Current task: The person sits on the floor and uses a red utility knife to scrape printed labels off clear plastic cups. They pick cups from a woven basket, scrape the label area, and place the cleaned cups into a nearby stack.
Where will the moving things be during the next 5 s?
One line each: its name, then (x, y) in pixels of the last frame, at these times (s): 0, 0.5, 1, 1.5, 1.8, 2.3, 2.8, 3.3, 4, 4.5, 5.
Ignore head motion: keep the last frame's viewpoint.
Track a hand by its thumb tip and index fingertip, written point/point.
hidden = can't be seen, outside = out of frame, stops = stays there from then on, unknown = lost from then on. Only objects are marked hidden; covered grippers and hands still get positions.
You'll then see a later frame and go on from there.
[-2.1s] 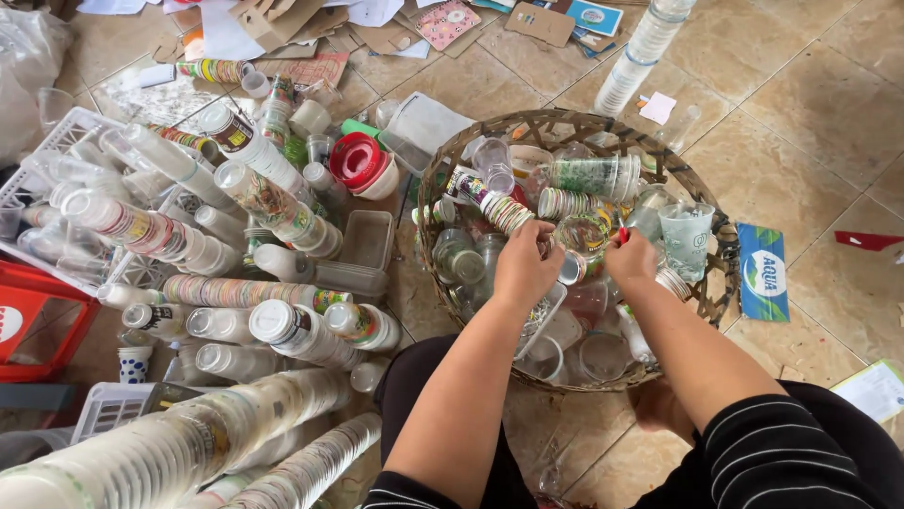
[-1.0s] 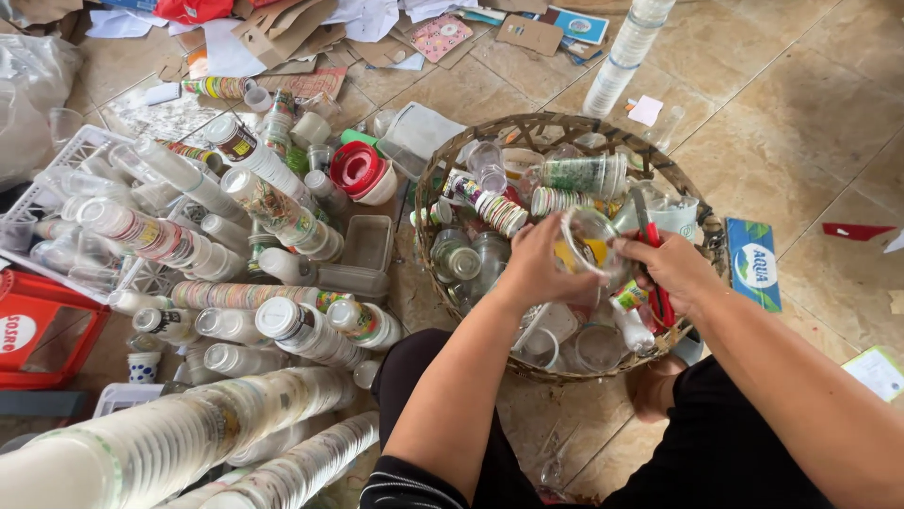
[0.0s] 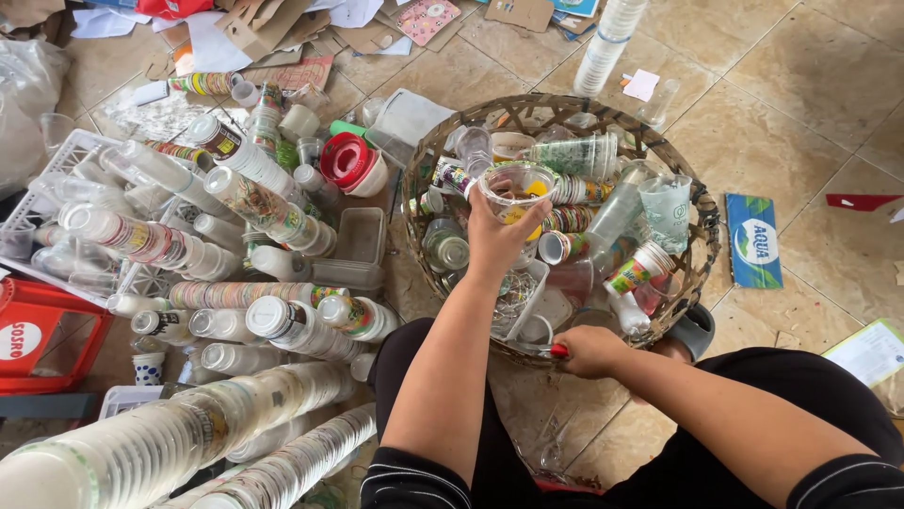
red utility knife: (561, 351) (626, 335) (663, 348) (621, 303) (621, 296) (652, 261) (633, 321) (626, 293) (622, 263) stops
clear plastic cup with yellow label: (517, 195) (520, 198) (548, 209) (514, 200) (511, 204) (541, 215) (563, 236) (564, 224) (562, 219) (561, 229) (560, 218)
woven basket of cups: (559, 229) (580, 228) (590, 234) (599, 231) stops
clear rectangular tub of label scraps: (514, 298) (514, 298) (514, 298) (514, 298) (583, 304) (586, 295) stops
left hand: (552, 205)/(500, 178) (556, 207)/(502, 179) (582, 227)/(526, 193) (550, 217)/(487, 185) (545, 221)/(483, 186) (573, 248)/(518, 181) (591, 276)/(544, 191) (594, 255)/(534, 193) (606, 249)/(536, 190) (596, 243)/(548, 201) (599, 250)/(534, 191)
right hand: (561, 369)/(563, 359) (627, 363)/(624, 350) (664, 378)/(661, 364) (609, 313)/(621, 306) (618, 309)/(629, 299) (642, 255)/(657, 257) (618, 279)/(602, 250) (614, 267)/(603, 228) (617, 260)/(608, 220) stops

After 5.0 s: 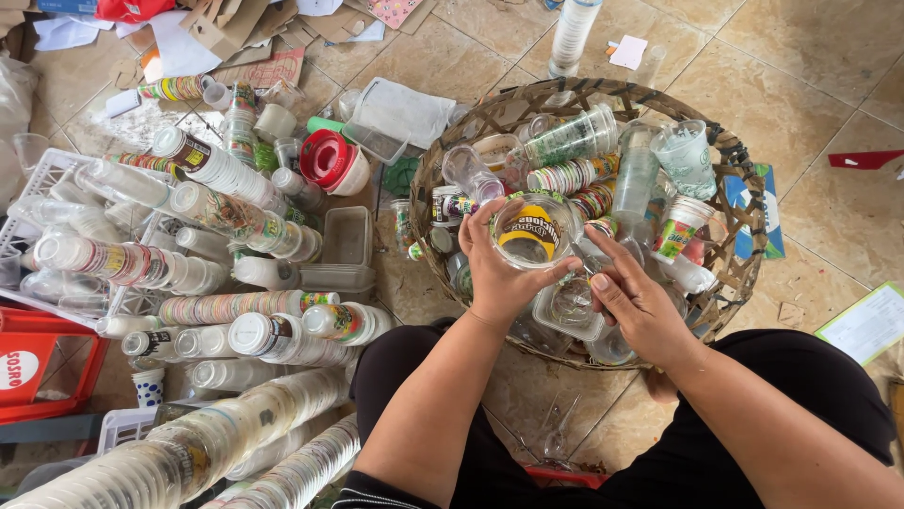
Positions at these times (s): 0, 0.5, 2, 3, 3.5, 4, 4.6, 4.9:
clear plastic cup with yellow label: (533, 233) (542, 237) (541, 244) (540, 244) (546, 250) stops
left hand: (577, 265)/(502, 205) (584, 263)/(513, 208) (576, 277)/(519, 203) (572, 282)/(526, 205) (569, 284)/(532, 212) (563, 286)/(534, 212) (559, 292)/(535, 216) (562, 291)/(542, 216)
right hand: (601, 276)/(591, 230) (599, 270)/(591, 232) (602, 276)/(589, 249) (606, 281)/(589, 253) (612, 276)/(594, 247) (612, 283)/(592, 254) stops

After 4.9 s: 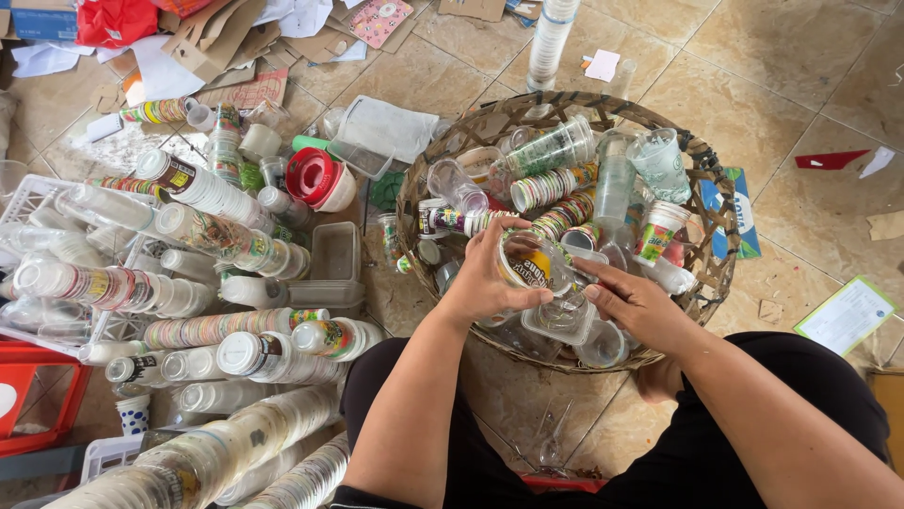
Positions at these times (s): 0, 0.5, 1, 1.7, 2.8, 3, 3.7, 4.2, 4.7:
red utility knife: (588, 280) (592, 278) (591, 279) (594, 279) (597, 279) (598, 278) (611, 282) stops
clear plastic cup with yellow label: (533, 263) (534, 262) (532, 250) (535, 255) (540, 254) (542, 254) (545, 257) (548, 262) (555, 268)
left hand: (548, 299)/(525, 226) (545, 302)/(519, 225) (562, 292)/(513, 204) (565, 291)/(523, 208) (572, 289)/(527, 207) (572, 291)/(527, 208) (575, 296)/(534, 216) (572, 301)/(538, 218) (576, 310)/(552, 224)
right hand: (593, 289)/(574, 265) (596, 286)/(575, 262) (588, 289)/(573, 260) (589, 289)/(577, 256) (594, 287)/(582, 259) (596, 285)/(583, 259) (608, 287)/(592, 256) (610, 292)/(595, 258) (618, 291)/(602, 261)

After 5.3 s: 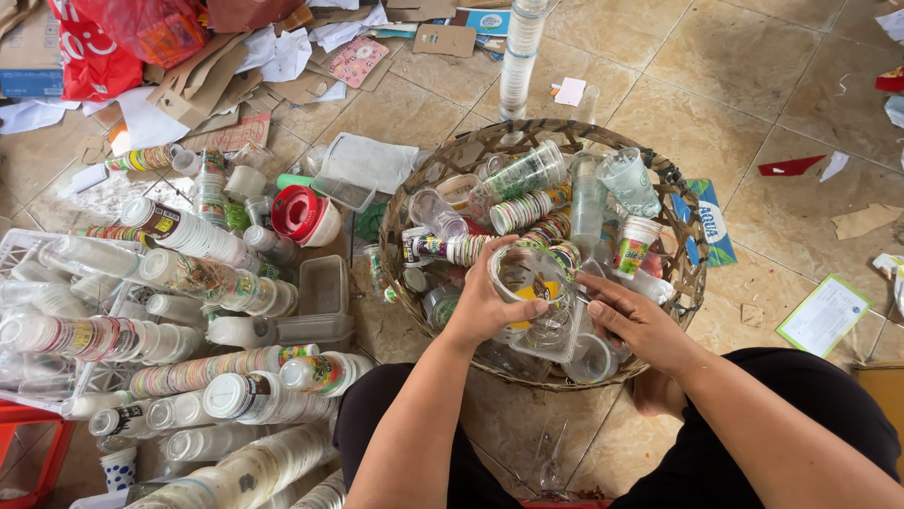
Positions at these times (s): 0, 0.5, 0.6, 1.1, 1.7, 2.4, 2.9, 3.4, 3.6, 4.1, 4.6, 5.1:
left hand: (549, 310)/(515, 238) (551, 296)/(503, 235) (553, 295)/(505, 236) (555, 296)/(507, 234) (552, 291)/(514, 236) (550, 296)/(520, 234) (550, 311)/(523, 236) (544, 315)/(513, 240) (545, 317)/(513, 242) (556, 312)/(517, 244) (559, 309)/(517, 243) (544, 306)/(511, 249)
right hand: (596, 305)/(577, 278) (586, 305)/(573, 269) (586, 301)/(575, 267) (591, 296)/(581, 268) (596, 287)/(579, 260) (599, 285)/(584, 250) (603, 289)/(583, 262) (588, 301)/(579, 298) (584, 300)/(574, 290) (581, 298)/(567, 273) stops

